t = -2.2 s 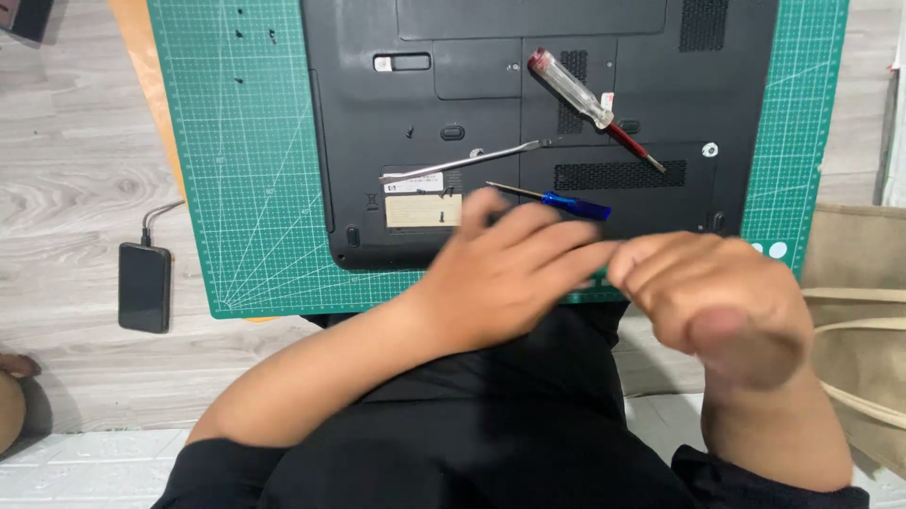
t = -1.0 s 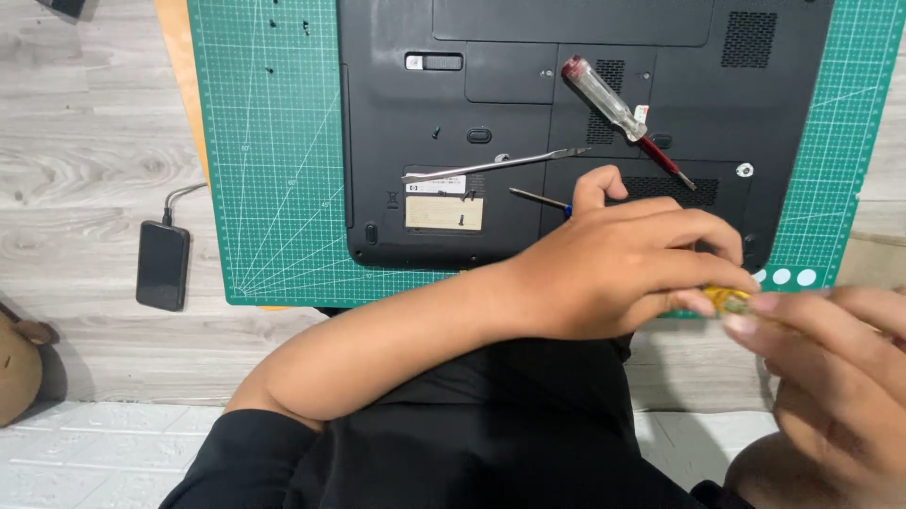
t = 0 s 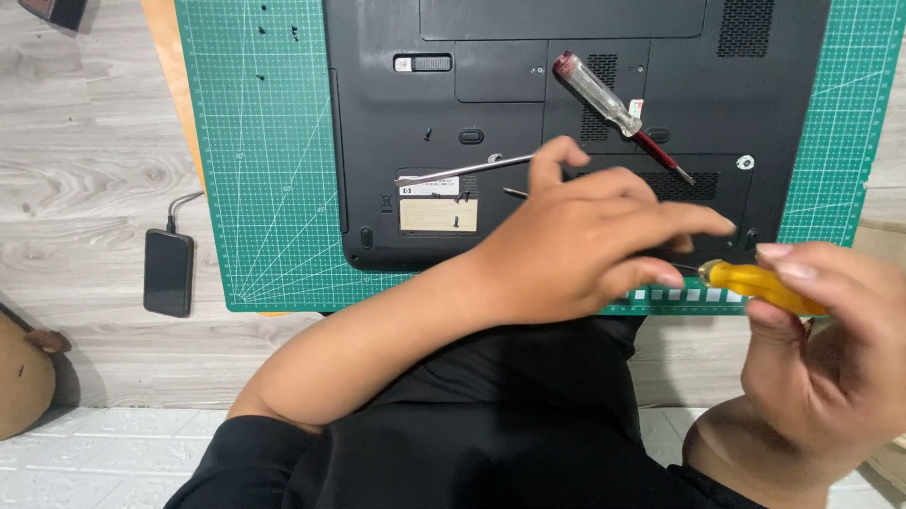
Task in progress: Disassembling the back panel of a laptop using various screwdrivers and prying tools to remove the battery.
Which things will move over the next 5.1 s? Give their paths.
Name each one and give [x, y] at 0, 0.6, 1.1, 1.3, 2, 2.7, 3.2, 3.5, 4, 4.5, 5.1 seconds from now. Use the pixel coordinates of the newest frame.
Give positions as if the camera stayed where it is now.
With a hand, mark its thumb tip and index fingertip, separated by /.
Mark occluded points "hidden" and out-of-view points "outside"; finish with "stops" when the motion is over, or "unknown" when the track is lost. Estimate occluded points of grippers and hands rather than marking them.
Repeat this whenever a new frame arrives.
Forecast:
yellow-handled screwdriver: [733, 279] [783, 290] [741, 285] [728, 290] [726, 296] [732, 298] [713, 312] [719, 310] [732, 309] [727, 296] [742, 282]
left hand: [682, 273]/[717, 226] [566, 225]/[593, 208] [580, 232]/[607, 227] [630, 255]/[677, 240] [723, 302]/[702, 278] [722, 301]/[721, 281] [708, 322]/[723, 300] [723, 335]/[693, 291] [721, 313]/[722, 295] [678, 274]/[724, 266] [700, 272]/[732, 250]
right hand: [766, 296]/[792, 271] [858, 307]/[865, 278] [796, 308]/[802, 306] [768, 316]/[766, 364] [805, 328]/[797, 291] [806, 331]/[815, 311] [759, 386]/[750, 352] [741, 353]/[769, 314] [769, 360]/[787, 335] [696, 316]/[706, 324] [789, 309]/[833, 275]

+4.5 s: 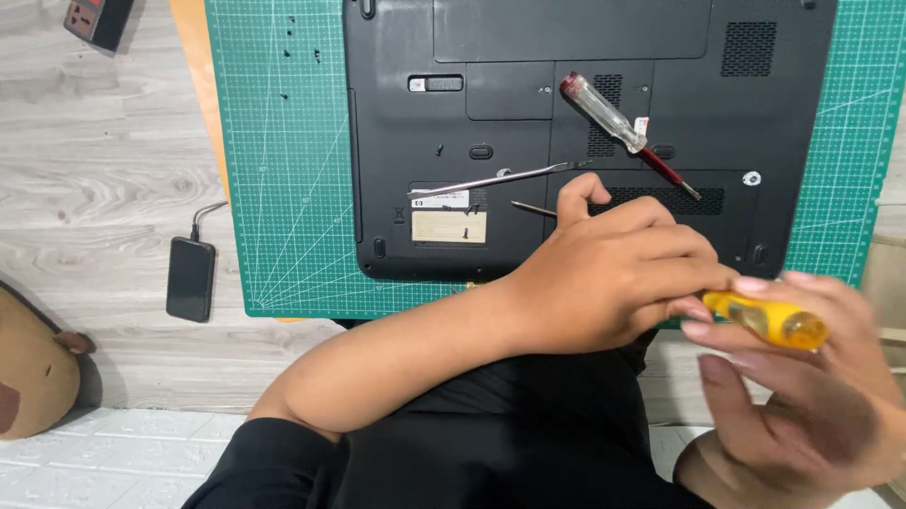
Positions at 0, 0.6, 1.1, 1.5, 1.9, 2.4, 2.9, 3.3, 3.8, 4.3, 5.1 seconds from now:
yellow-handled screwdriver: [736, 308] [752, 295] [766, 301] [734, 304] [737, 319] [443, 215] [217, 189] [230, 183] [236, 187] [241, 189] [244, 189]
small blue-handled screwdriver: [545, 212] [545, 212] [545, 212] [545, 212] [545, 212] [545, 212] [778, 263] [790, 268] [735, 270] [725, 291] [736, 290]
left hand: [688, 286]/[734, 279] [710, 284]/[741, 263] [655, 214]/[708, 207] [654, 254]/[733, 249] [713, 314]/[779, 294] [514, 250]/[480, 199] [178, 198]/[212, 182] [188, 181]/[221, 173] [193, 180]/[225, 178] [196, 181]/[226, 178] [200, 182]/[228, 179]
right hand: [706, 327]/[716, 336] [800, 322]/[845, 289] [835, 328]/[841, 289] [788, 339]/[814, 307] [755, 360]/[787, 354] [670, 266]/[696, 237] [788, 289]/[802, 255] [873, 277]/[835, 255] [770, 277]/[763, 241] [743, 300]/[750, 276] [764, 312]/[770, 280]

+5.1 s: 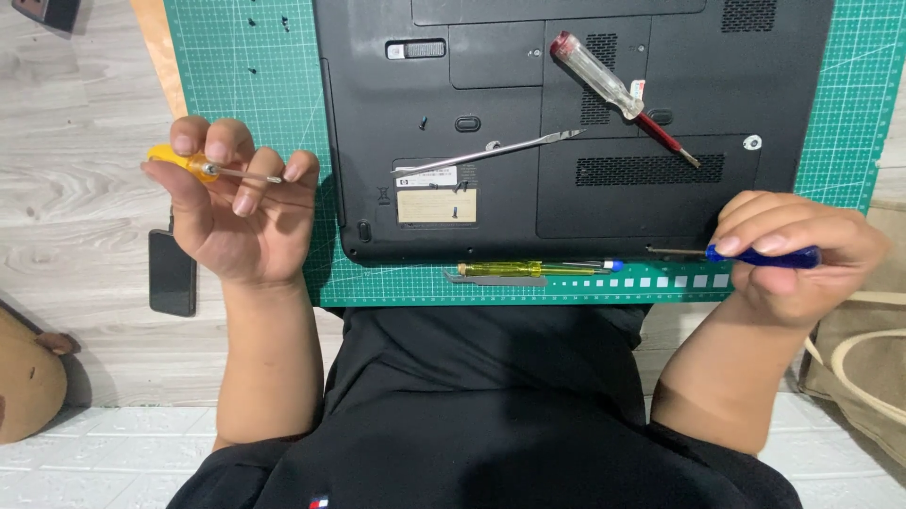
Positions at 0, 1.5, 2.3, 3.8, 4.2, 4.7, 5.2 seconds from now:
yellow-handled screwdriver: [207, 168] [238, 192] [206, 197] [208, 199] [208, 198] [203, 199] [200, 195]
small blue-handled screwdriver: [733, 254] [824, 182] [862, 213] [822, 216] [845, 239] [833, 253] [689, 175]
left hand: [157, 162]/[187, 157] [186, 181]/[223, 178] [143, 152]/[213, 206] [151, 154]/[214, 206] [151, 153]/[213, 204] [147, 153]/[211, 205] [145, 148]/[211, 204]
right hand: [757, 279]/[763, 246] [902, 175]/[877, 163] outside [843, 214]/[880, 167] [901, 249]/[877, 220] [862, 250]/[841, 218] [621, 201]/[653, 175]

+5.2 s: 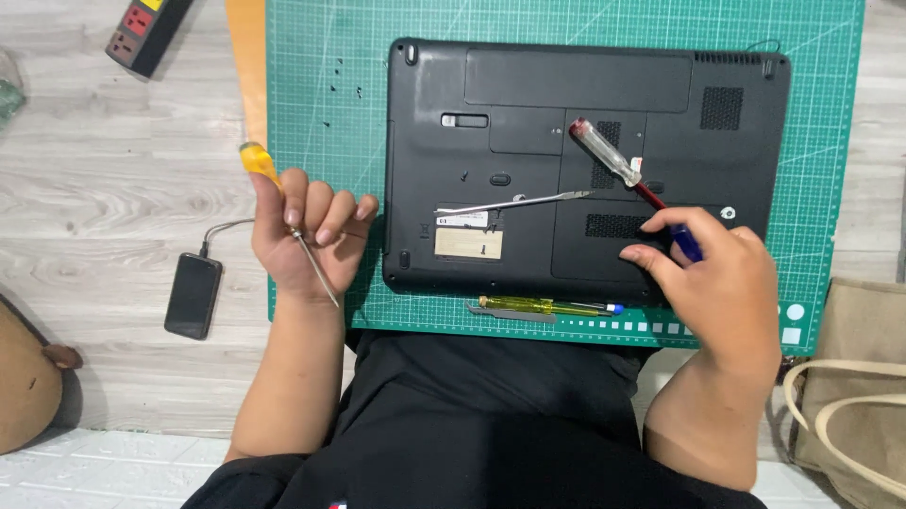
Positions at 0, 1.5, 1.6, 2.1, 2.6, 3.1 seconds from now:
yellow-handled screwdriver: [287, 216] [287, 217] [287, 215] [471, 186] [657, 235] [627, 243]
small blue-handled screwdriver: [679, 235] [718, 184] [683, 170] [648, 187] stops
left hand: [255, 175]/[294, 224] [255, 179]/[293, 214] [253, 175]/[293, 204] [473, 200]/[492, 177] [494, 107]/[439, 17] [488, 121]/[476, 29]
right hand: [624, 253]/[650, 233] [711, 205]/[732, 197] [670, 209]/[680, 193] [597, 246]/[609, 179] [668, 247]/[662, 235] [642, 250]/[638, 233]

